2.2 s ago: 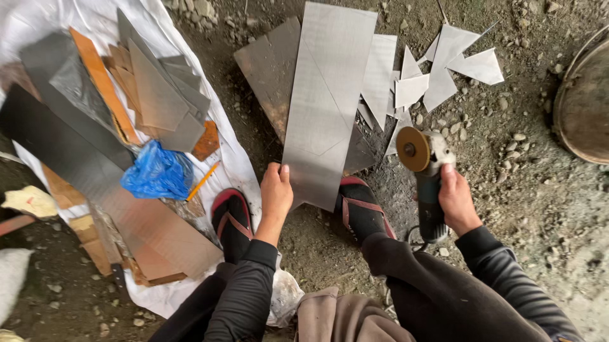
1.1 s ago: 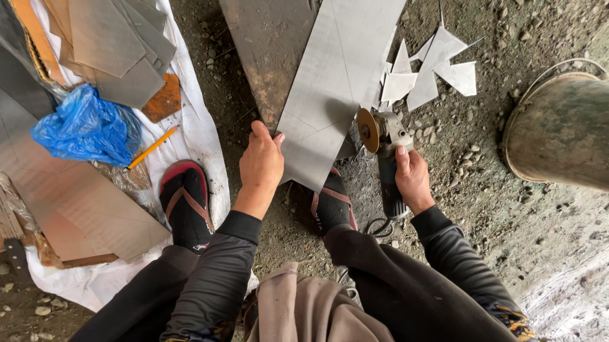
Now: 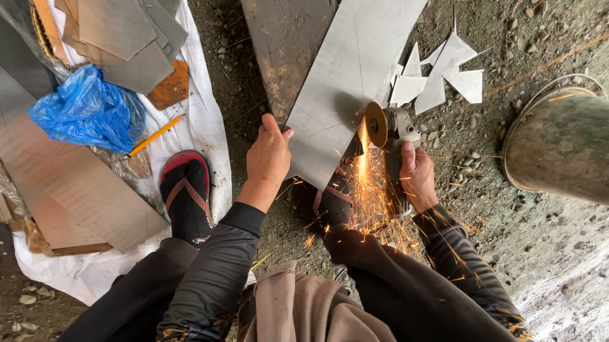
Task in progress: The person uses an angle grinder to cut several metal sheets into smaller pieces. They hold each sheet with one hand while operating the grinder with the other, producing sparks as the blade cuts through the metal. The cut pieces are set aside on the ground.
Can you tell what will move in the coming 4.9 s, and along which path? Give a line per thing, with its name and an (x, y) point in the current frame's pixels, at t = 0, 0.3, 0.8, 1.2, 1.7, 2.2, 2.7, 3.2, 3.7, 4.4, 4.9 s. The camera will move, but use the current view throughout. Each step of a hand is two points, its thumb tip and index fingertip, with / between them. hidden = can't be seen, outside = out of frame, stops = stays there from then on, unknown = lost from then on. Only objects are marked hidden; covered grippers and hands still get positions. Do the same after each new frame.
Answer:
angle grinder: (395, 152) (395, 149) (395, 149) (395, 148) (395, 145) (396, 143) (395, 138) (394, 136) (394, 132) (394, 131) (393, 128)
right hand: (409, 145)/(399, 156) (407, 142)/(408, 161) (409, 141)/(402, 153) (409, 138)/(402, 146) (408, 138)/(404, 146) (407, 135)/(402, 148) (408, 129)/(404, 148) (407, 127)/(399, 136) (408, 124)/(395, 130) (407, 122)/(401, 137) (407, 119)/(397, 127)

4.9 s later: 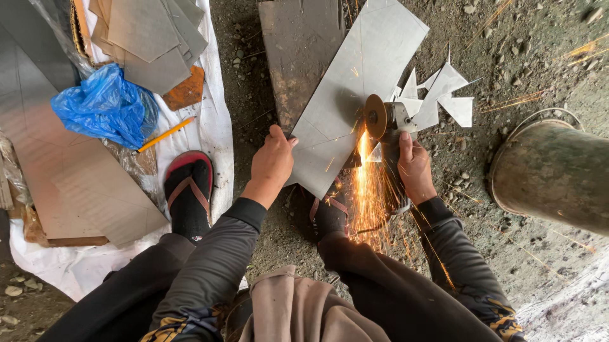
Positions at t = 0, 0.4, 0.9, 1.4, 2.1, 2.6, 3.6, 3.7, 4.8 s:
angle grinder: (392, 143) (392, 141) (393, 139) (392, 135) (392, 134) (392, 130) (391, 128) (389, 136) (390, 125)
right hand: (405, 134)/(395, 143) (404, 132)/(397, 146) (405, 129)/(396, 141) (405, 127)/(399, 137) (405, 124)/(398, 136) (406, 121)/(399, 135) (403, 119)/(400, 136) (403, 123)/(396, 136) (405, 116)/(399, 128)

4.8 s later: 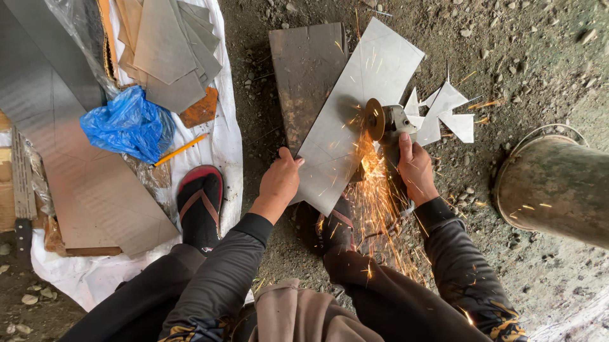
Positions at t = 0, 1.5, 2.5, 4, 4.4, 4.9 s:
angle grinder: (392, 144) (392, 141) (391, 132) (391, 129) (391, 126) (391, 125)
left hand: (301, 162)/(286, 163) (302, 163)/(287, 165) (302, 163)/(287, 164) (302, 165)/(288, 173) stops
right hand: (405, 136)/(401, 147) (403, 132)/(402, 141) (403, 122)/(395, 134) (403, 121)/(398, 138) (404, 116)/(397, 139) (402, 114)/(399, 133)

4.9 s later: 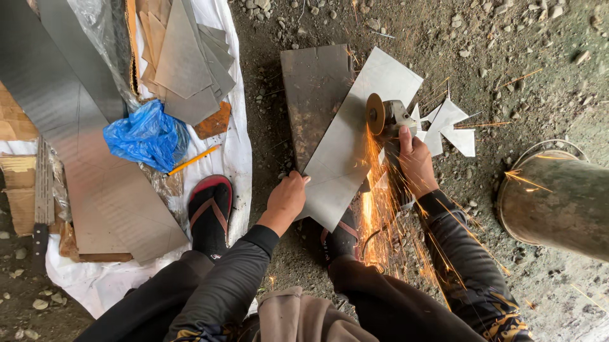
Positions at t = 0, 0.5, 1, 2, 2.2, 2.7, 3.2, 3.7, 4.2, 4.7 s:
long silver metal sheet with notched end: (354, 138) (353, 138) (353, 139) (353, 141) (353, 142) (352, 143) (351, 145) (349, 148) (348, 151) (346, 154)

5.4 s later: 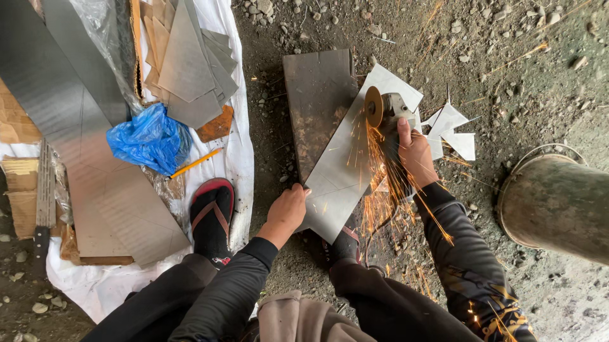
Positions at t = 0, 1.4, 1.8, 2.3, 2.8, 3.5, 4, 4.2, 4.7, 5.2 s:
angle grinder: (392, 131) (390, 131) (390, 129) (390, 129) (390, 126) (391, 128) (389, 133) (397, 142) (422, 216) (411, 229)
long silver metal sheet with notched end: (346, 162) (343, 168) (342, 171) (341, 174) (341, 173) (341, 175) (341, 177) (340, 177) (334, 142) (362, 144)
left hand: (309, 190)/(296, 197) (308, 193)/(297, 199) (308, 195)/(295, 202) (308, 195)/(296, 202) (309, 195)/(296, 202) (308, 197)/(296, 203) (308, 196)/(296, 203) (307, 194)/(295, 200) (319, 116)/(312, 115) (352, 129)/(357, 100)
right hand: (401, 120)/(401, 141) (401, 118)/(398, 137) (401, 115)/(398, 138) (401, 116)/(400, 137) (400, 114)/(397, 137) (400, 114)/(401, 135) (397, 117)/(390, 139) (414, 127)/(396, 147) (445, 206)/(421, 214) (432, 221)/(409, 229)

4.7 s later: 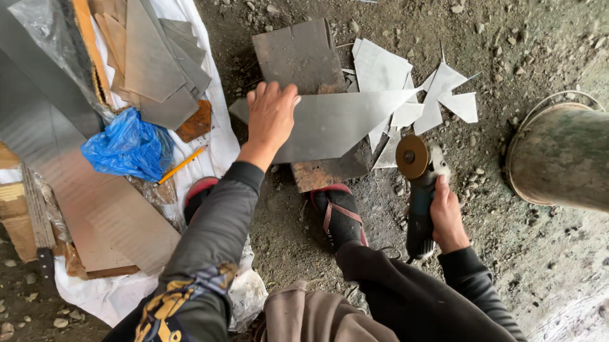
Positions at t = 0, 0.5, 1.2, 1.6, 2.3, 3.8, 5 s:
angle grinder: (422, 188) (412, 202) (426, 212) (453, 209) (420, 195) (392, 147) (418, 182)
long silver metal sheet with notched end: (319, 123) (349, 121) (341, 115) (356, 52) (268, 114) (252, 126) (306, 58)
left hand: (298, 98)/(291, 98) (336, 106)/(338, 74) (405, 127)/(402, 114) outside (347, 101)/(335, 104) (330, 107)/(319, 110) (235, 6)/(238, 19)
right hand: (444, 176)/(421, 185) (433, 193)/(410, 202) (453, 209)/(429, 210) (483, 206)/(458, 202) (442, 186)/(421, 191) (403, 135)/(390, 148) (438, 171)/(417, 180)

